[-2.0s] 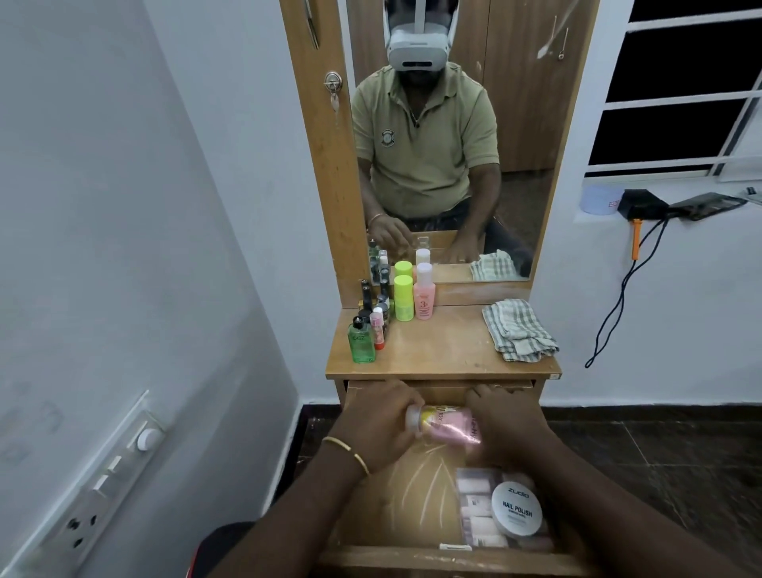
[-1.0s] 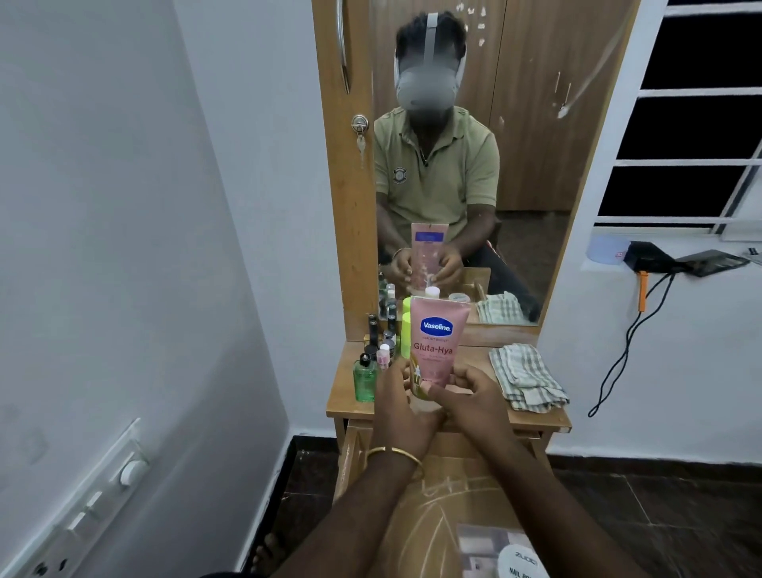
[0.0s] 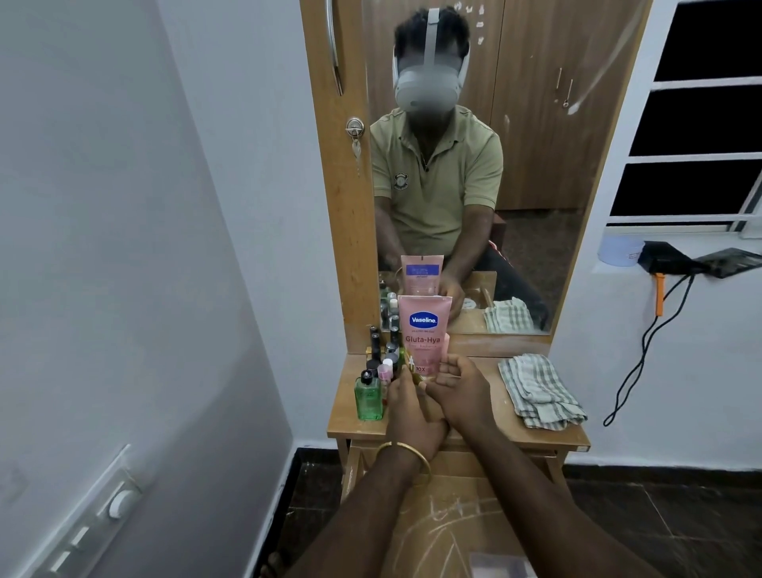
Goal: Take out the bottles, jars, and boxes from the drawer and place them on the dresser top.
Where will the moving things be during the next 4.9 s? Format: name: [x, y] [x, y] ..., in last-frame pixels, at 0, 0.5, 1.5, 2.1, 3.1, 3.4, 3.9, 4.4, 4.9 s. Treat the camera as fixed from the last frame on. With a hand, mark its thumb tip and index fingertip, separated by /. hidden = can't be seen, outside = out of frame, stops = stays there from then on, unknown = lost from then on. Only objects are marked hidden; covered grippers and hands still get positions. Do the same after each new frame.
round white jar: outside outside outside [424, 406] [416, 407] stops
clear box of pink artificial nails: [499, 568] [499, 568] [499, 568] [499, 568] [499, 568] outside outside [481, 451] [479, 421]
left hand: [450, 421]/[409, 365] [456, 421]/[425, 366] [444, 521]/[448, 494] [406, 481]/[412, 459] outside/[512, 538] [509, 572]/[506, 532] [510, 548]/[514, 557] [455, 451]/[459, 458] [451, 434]/[456, 454]
right hand: [421, 387]/[439, 362] [433, 387]/[448, 361] outside/[520, 571] [415, 430]/[423, 386] [494, 464]/[501, 444] [512, 478]/[516, 453] [502, 497]/[505, 471] [488, 511]/[493, 480] [490, 464]/[486, 447]

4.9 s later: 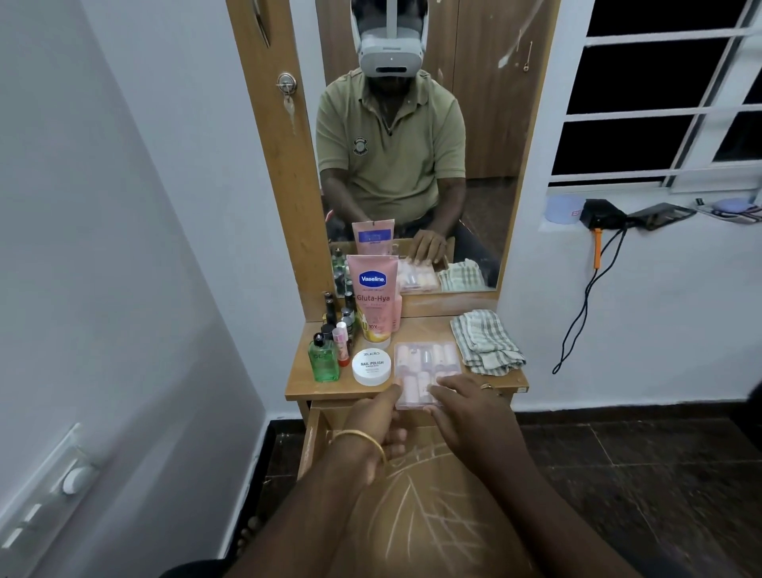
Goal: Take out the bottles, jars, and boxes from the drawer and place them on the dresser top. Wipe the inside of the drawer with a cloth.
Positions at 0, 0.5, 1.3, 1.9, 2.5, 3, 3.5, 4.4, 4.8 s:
clear box of pink artificial nails: [429, 373] [426, 350] stops
green and white checked cloth: [486, 342] [486, 342] [478, 337] [485, 325] [456, 468] [326, 430] [301, 434] [297, 453] [296, 577]
left hand: [400, 386]/[406, 403] [408, 382]/[419, 365] [402, 375]/[414, 372] [431, 388]/[416, 378] [333, 436]/[331, 431] [250, 429]/[290, 426] [259, 417]/[315, 426] [254, 425]/[314, 425] [246, 424]/[310, 423]
right hand: [437, 410]/[434, 395] [433, 384]/[426, 373] [480, 332]/[503, 329] [483, 310]/[488, 307] [462, 427]/[455, 435] [336, 444]/[324, 436] [308, 448]/[293, 412] [305, 456]/[289, 435] outside/[266, 568]

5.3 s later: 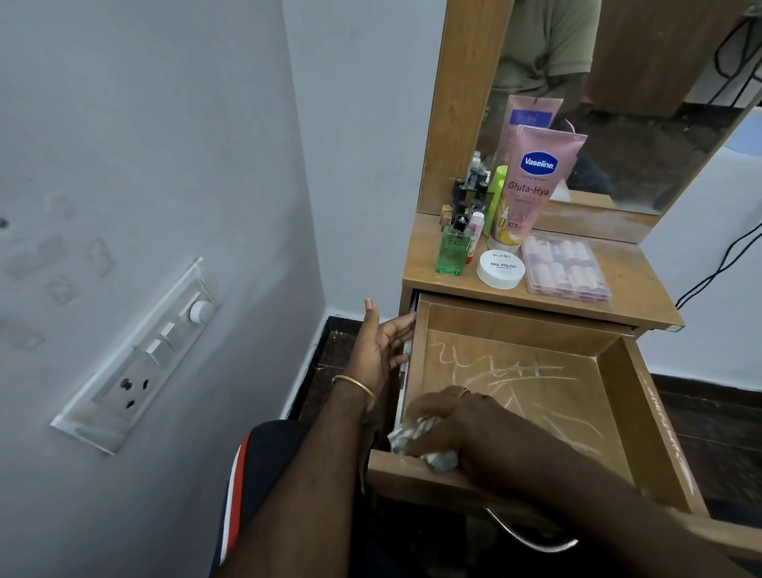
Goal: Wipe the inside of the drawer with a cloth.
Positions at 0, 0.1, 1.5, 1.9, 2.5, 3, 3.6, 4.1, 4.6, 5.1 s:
green and white checked cloth: [420, 442] [442, 448] [637, 516] [450, 481] outside [514, 434] [461, 447] [505, 454] [528, 458] [627, 479]
left hand: [369, 301]/[418, 315] [372, 302]/[420, 315] [435, 369]/[422, 331] [431, 370]/[420, 333] [435, 366]/[423, 329] [436, 372]/[428, 337] [434, 369]/[422, 333] stops
right hand: [428, 457]/[394, 449] [446, 450]/[416, 453] [635, 516]/[618, 520] [462, 491]/[438, 471] outside [533, 438]/[491, 422] [475, 446]/[447, 447] [512, 458]/[477, 455] [544, 462]/[517, 471] [628, 479]/[601, 479]

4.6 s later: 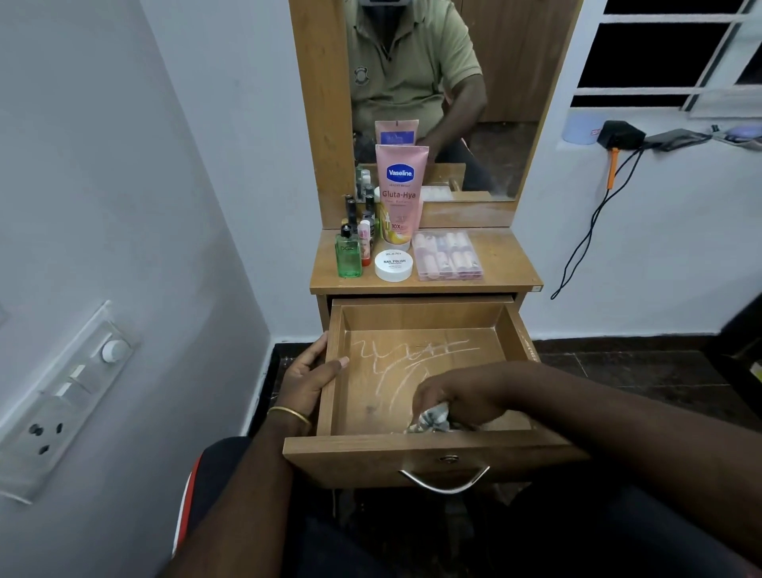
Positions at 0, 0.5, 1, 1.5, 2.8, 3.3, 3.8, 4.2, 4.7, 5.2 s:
green and white checked cloth: [432, 418] [513, 417] [453, 370] [326, 317] [335, 317] [341, 320] [343, 319] [322, 324] [347, 415] [357, 447]
left hand: [346, 359]/[334, 332] [346, 361]/[334, 332] [278, 336]/[333, 337] [272, 334]/[329, 338] [291, 325]/[332, 332] [288, 325]/[332, 331] [286, 328]/[332, 334] [270, 335]/[333, 336] stops
right hand: [445, 419]/[425, 432] [514, 417]/[495, 422] [459, 362]/[446, 367] [348, 320]/[335, 302] [341, 327]/[335, 319] [343, 331]/[339, 336] [348, 328]/[343, 318] [341, 333]/[328, 322] [368, 415]/[347, 423] [374, 470]/[344, 463]

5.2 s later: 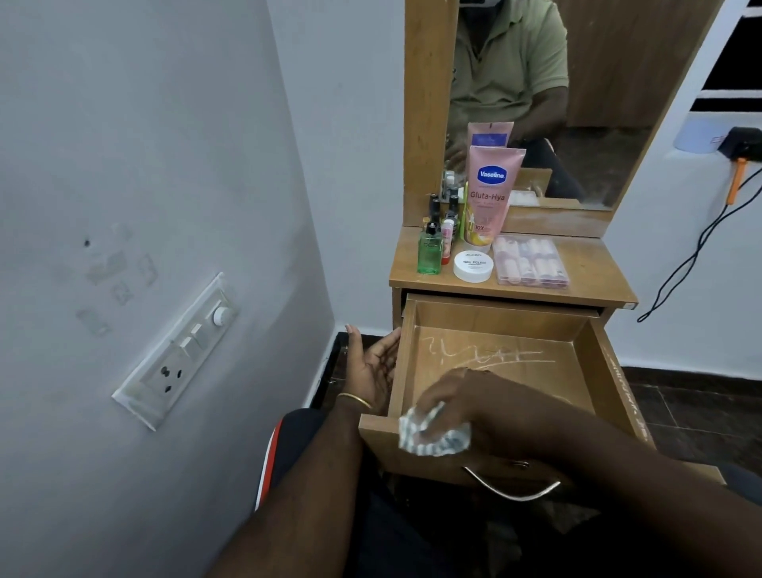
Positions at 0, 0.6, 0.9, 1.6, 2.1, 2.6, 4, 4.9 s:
green and white checked cloth: [431, 434] [405, 435] [541, 452] [737, 466] [636, 413] [631, 403] [592, 336] [594, 338]
left hand: [349, 321]/[400, 332] [355, 320]/[402, 333] [373, 323]/[411, 336] [560, 377]/[512, 349] [603, 409]/[562, 365] [603, 410]/[561, 369] [600, 413]/[560, 379] [601, 413]/[557, 380]
right hand: [446, 459]/[418, 447] [427, 443]/[398, 438] [551, 470]/[529, 456] outside/[711, 453] [659, 430]/[613, 404] [642, 423]/[609, 394] [605, 349]/[592, 324] [602, 348]/[592, 325]

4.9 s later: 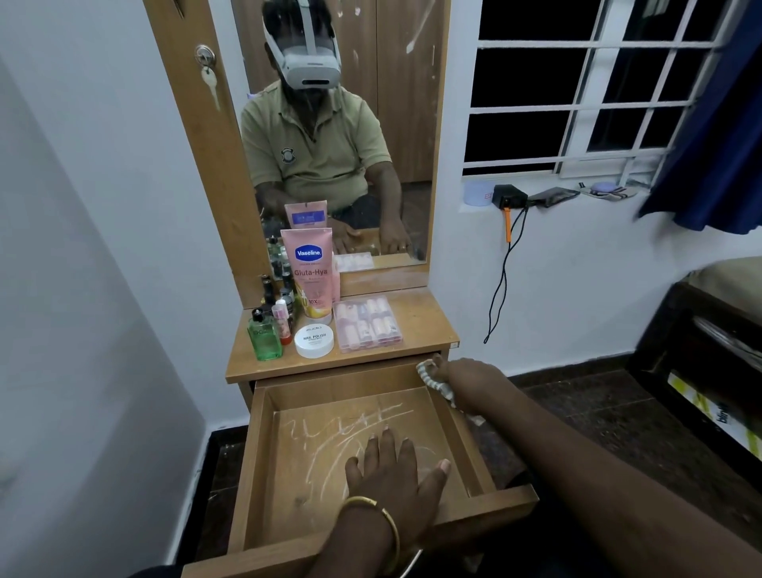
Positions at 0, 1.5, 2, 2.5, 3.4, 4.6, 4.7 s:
green and white checked cloth: [435, 381] hidden hidden [337, 545] [418, 526] [299, 515] [339, 507]

